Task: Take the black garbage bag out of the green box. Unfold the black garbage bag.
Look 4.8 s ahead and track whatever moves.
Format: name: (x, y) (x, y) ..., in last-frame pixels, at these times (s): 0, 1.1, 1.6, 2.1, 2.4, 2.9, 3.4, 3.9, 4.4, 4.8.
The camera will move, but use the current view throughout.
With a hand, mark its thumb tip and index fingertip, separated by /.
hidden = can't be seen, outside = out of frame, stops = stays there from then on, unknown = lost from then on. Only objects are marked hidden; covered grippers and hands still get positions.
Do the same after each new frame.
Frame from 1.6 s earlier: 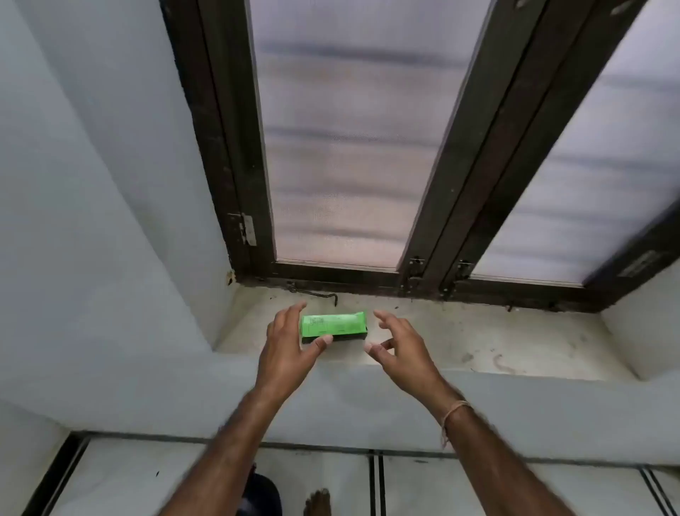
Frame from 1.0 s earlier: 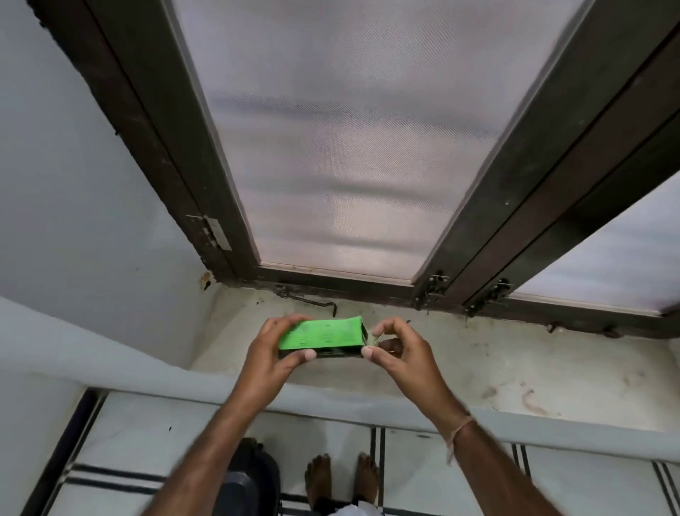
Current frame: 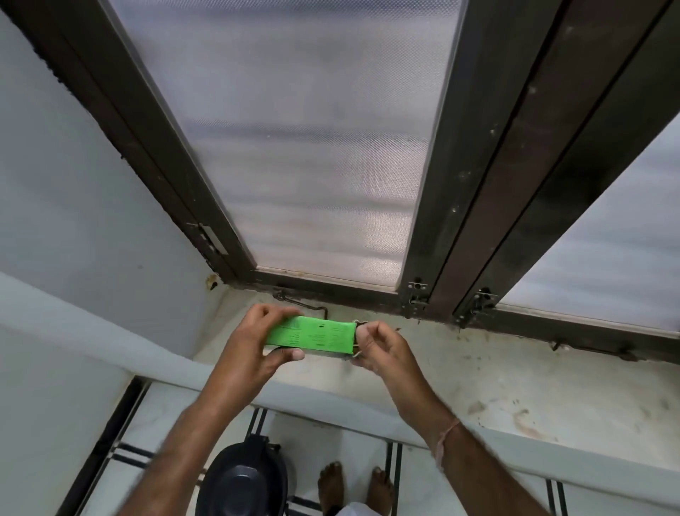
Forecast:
roll of black garbage bags: hidden (374, 353) (342, 395) (306, 430) (283, 457) (243, 456) (230, 464) (221, 458) (226, 463) (220, 464)
black garbage bag: hidden hidden hidden (336, 413) (311, 446) (287, 444) (270, 452) (260, 448) (253, 462) (261, 451)
left hand: (304, 351)/(303, 313) (308, 364)/(273, 320) (333, 373)/(344, 367) (295, 389)/(328, 392) (279, 397)/(314, 402) (246, 411)/(282, 408) (238, 419)/(273, 414) (224, 413)/(259, 409) (222, 409)/(263, 413) (212, 411)/(257, 412)
right hand: (356, 330)/(350, 341) (393, 355)/(390, 354) (333, 371)/(335, 365) (351, 371)/(343, 374) (298, 385)/(297, 399) (309, 391)/(290, 396) (286, 402)/(270, 408) (261, 397)/(254, 403) (238, 411)/(243, 425) (275, 403)/(261, 410)

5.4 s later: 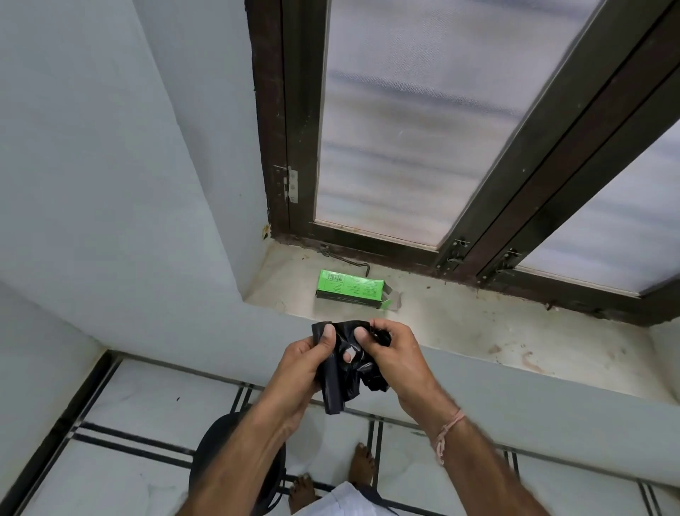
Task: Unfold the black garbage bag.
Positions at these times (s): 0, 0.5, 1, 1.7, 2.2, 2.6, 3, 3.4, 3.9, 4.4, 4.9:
green cardboard box: (351, 288) (351, 288) (351, 288) (351, 288) (351, 288) (354, 288) (340, 291) (353, 290) (366, 290) (376, 295) (370, 296)
roll of black garbage bags: (328, 369) (334, 366) (326, 357) (332, 341) (389, 302) (410, 283) (419, 291) (419, 282) hidden hidden hidden
black garbage bag: (365, 363) (370, 368) (371, 364) (399, 379) (431, 340) (442, 316) (454, 321) (455, 309) (444, 297) (441, 303) (464, 314)
left hand: (334, 324)/(354, 345) (332, 318)/(349, 349) (311, 316)/(325, 336) (305, 309)/(337, 315) (379, 284)/(378, 289) (385, 275)/(361, 265) (358, 296)/(346, 270) (368, 298)/(360, 270) (383, 297)/(366, 276) (391, 304)/(375, 279) (386, 306)/(370, 281)
right hand: (357, 328)/(351, 339) (361, 331)/(364, 345) (383, 319)/(378, 334) (384, 320)/(375, 340) (415, 294)/(410, 285) (430, 281)/(421, 279) (440, 289)/(433, 285) (439, 278)/(432, 273) (426, 266)/(425, 261) (418, 287)/(416, 267) (458, 263)/(430, 274)

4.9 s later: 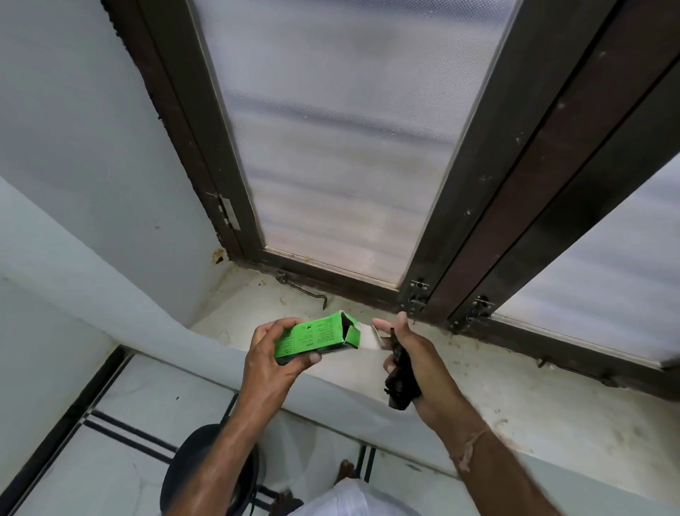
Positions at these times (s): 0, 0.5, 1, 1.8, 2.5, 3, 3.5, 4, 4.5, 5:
black garbage bag: (402, 377) (395, 375) (391, 372) (362, 378) (325, 405) (142, 512) outside outside outside outside
left hand: (317, 355)/(304, 324) (315, 356)/(303, 323) (319, 364)/(308, 327) (314, 355)/(302, 325) (309, 372)/(300, 373) (119, 457)/(150, 459) outside outside outside outside
right hand: (400, 314)/(373, 321) (362, 335)/(359, 311) (356, 339)/(361, 338) (341, 346)/(345, 335) (338, 355)/(313, 374) (133, 456)/(139, 472) outside outside outside outside

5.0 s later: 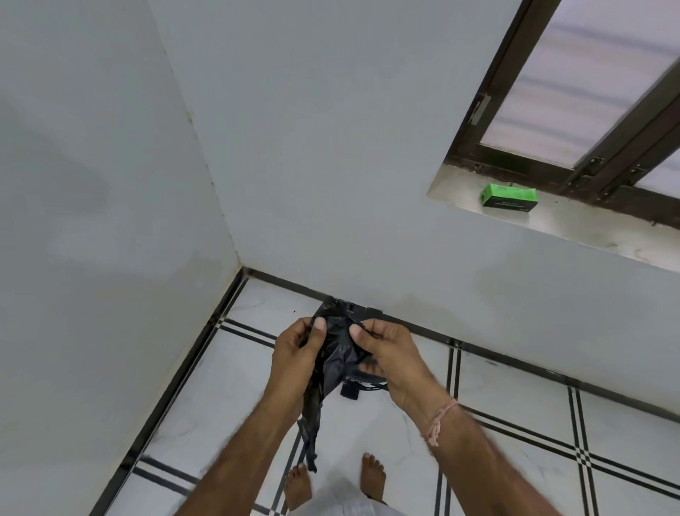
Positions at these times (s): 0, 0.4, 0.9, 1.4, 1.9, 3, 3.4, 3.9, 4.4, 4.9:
black garbage bag: (330, 356) (328, 366) (349, 373) (355, 372) (376, 407) (357, 370) (355, 387) (363, 372) (379, 359) (377, 362)
left hand: (323, 320)/(334, 327) (311, 318)/(330, 336) (346, 338)/(346, 346) (310, 343)/(332, 350) (377, 355)/(384, 368) (303, 341)/(326, 352) (339, 360)/(344, 375) (326, 349)/(320, 359) (341, 337)/(352, 363) (329, 338)/(357, 349)
right hand: (350, 328)/(347, 338) (348, 337)/(344, 346) (352, 340)/(344, 341) (402, 334)/(392, 345) (382, 305)/(387, 340) (409, 339)/(395, 339) (380, 345)/(373, 364) (405, 340)/(397, 318) (408, 345)/(394, 330) (430, 338)/(420, 328)

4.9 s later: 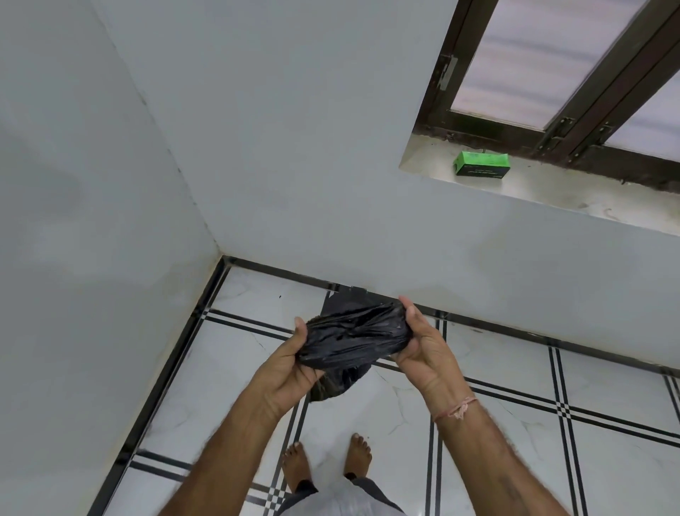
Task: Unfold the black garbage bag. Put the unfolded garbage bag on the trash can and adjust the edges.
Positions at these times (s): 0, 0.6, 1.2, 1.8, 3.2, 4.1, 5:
black garbage bag: (352, 338) (317, 336) (324, 339) (326, 331) (314, 293) (352, 316) (348, 324)
left hand: (301, 318)/(331, 327) (259, 313)/(283, 310) (256, 325)/(274, 328) (281, 305)/(287, 296) (264, 286)/(264, 263) (337, 319)/(325, 298) (324, 320)/(310, 312)
right hand: (404, 310)/(395, 301) (363, 320)/(353, 326) (389, 292)/(379, 297) (359, 289)/(355, 310) (367, 259)/(351, 268) (381, 292)/(371, 297) (374, 303)/(367, 309)

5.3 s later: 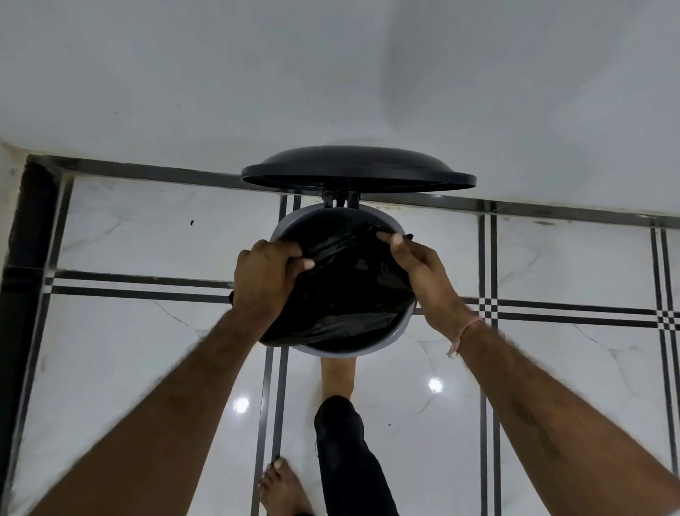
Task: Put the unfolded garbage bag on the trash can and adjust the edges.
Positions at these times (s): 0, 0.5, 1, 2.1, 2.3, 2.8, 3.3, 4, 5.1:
black garbage bag: (340, 290) (335, 291) (340, 293) (339, 276) (341, 270) (338, 270) (340, 273) (339, 271) (339, 277)
left hand: (310, 257)/(298, 263) (246, 233)/(264, 247) (296, 236)/(285, 231) (275, 201)/(274, 220) (281, 197)/(280, 215) (268, 232)/(271, 248) (263, 288)/(267, 292) (262, 315)/(273, 320) (263, 294)/(272, 297)
right hand: (392, 232)/(374, 237) (392, 245)/(387, 236) (391, 236)/(384, 225) (403, 235)/(393, 228) (404, 217)/(395, 208) (412, 245)/(407, 267) (414, 297)/(412, 302) (410, 328)/(408, 327) (413, 303)/(400, 304)

